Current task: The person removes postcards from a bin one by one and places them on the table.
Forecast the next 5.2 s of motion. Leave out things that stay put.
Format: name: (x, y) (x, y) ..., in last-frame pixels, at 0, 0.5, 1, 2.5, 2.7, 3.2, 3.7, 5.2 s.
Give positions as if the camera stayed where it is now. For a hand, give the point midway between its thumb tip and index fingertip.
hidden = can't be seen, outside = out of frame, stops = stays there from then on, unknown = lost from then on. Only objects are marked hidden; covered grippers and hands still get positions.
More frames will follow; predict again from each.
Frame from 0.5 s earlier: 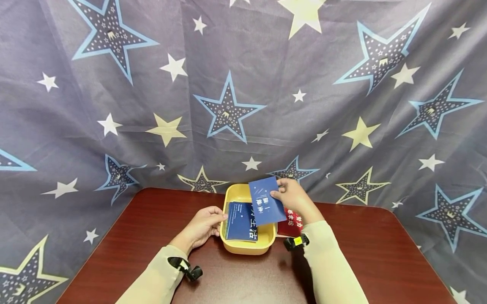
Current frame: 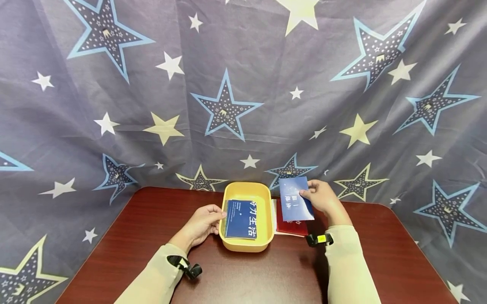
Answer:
blue postcard with small white characters: (296, 199) (300, 211) (297, 217) (293, 219) stops
blue postcard with large white characters: (241, 220) (241, 220) (241, 220) (241, 220) (241, 220) (241, 220) (241, 220) (274, 205)
right hand: (294, 190) (299, 204) (299, 211) (278, 190) (269, 192) (248, 198) (240, 206) (272, 193)

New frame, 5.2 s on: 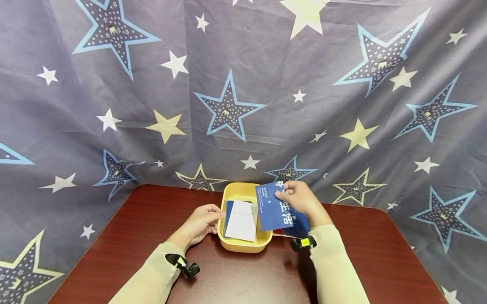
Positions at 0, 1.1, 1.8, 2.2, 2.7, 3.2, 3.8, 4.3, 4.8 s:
blue postcard with large white characters: (275, 206) (301, 214) (296, 220) stops
white postcard: (241, 220) (241, 220) (241, 220) (241, 220) (241, 220) (241, 220) (242, 221) (244, 221) (255, 204)
right hand: (271, 194) (298, 206) (298, 212) (298, 208) (285, 196) (258, 196) (241, 206) (240, 211) (251, 191)

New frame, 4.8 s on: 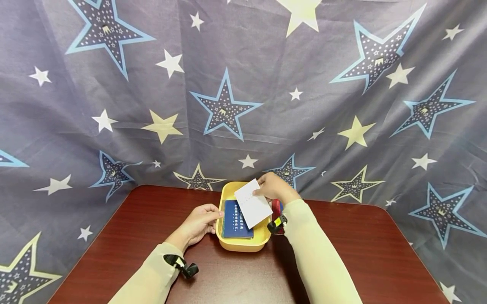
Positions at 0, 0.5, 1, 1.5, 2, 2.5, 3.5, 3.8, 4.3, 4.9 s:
white postcard: (253, 203) (278, 201) (297, 203) (305, 212) (302, 217) (300, 219) stops
right hand: (249, 190) (276, 188) (293, 193) (302, 203) (301, 211) (301, 210) (262, 194) (243, 192) (236, 207) (242, 201)

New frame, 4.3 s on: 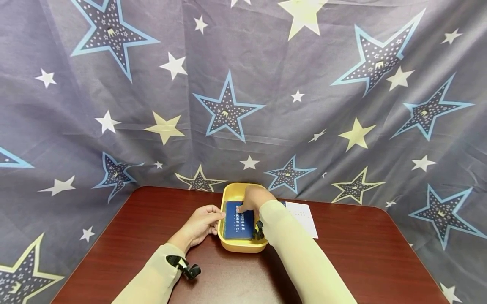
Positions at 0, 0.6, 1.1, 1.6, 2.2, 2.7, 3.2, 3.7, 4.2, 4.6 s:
blue postcard with two lines of text: (240, 220) (243, 216) (264, 205) (286, 203) (311, 207) (307, 217) (305, 219) stops
right hand: (237, 208) (243, 202) (262, 194) (286, 192) (308, 200) (306, 210) (306, 215) (306, 216) (299, 203) (275, 194)

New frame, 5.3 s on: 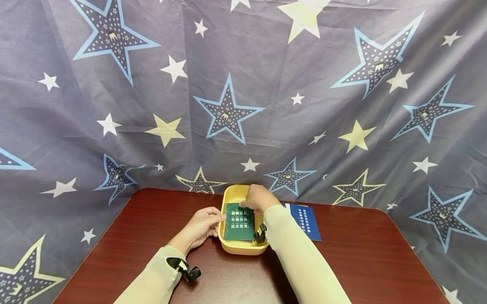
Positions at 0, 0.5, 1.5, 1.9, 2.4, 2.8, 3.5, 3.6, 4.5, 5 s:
green postcard with white text: (240, 222) (241, 223) (291, 210) (304, 212) (309, 216) (309, 222) (307, 226) stops
right hand: (239, 204) (238, 211) (288, 194) (301, 199) (308, 205) (307, 212) (304, 204) (300, 200) (260, 199) (241, 203)

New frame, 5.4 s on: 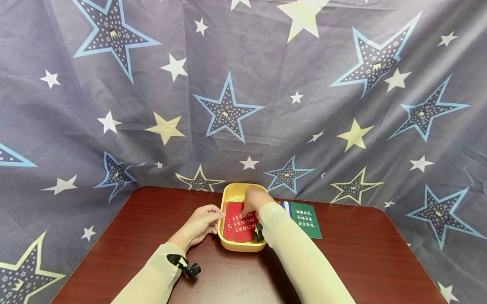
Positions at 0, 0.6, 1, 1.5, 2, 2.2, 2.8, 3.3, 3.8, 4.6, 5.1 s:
red MONEY postcard: (242, 222) (264, 207) (286, 205) (312, 209) (310, 217) (308, 218) stops
right hand: (239, 210) (261, 190) (284, 191) (311, 199) (309, 208) (309, 212) (303, 203) (274, 193) (243, 194) (234, 209) (242, 200)

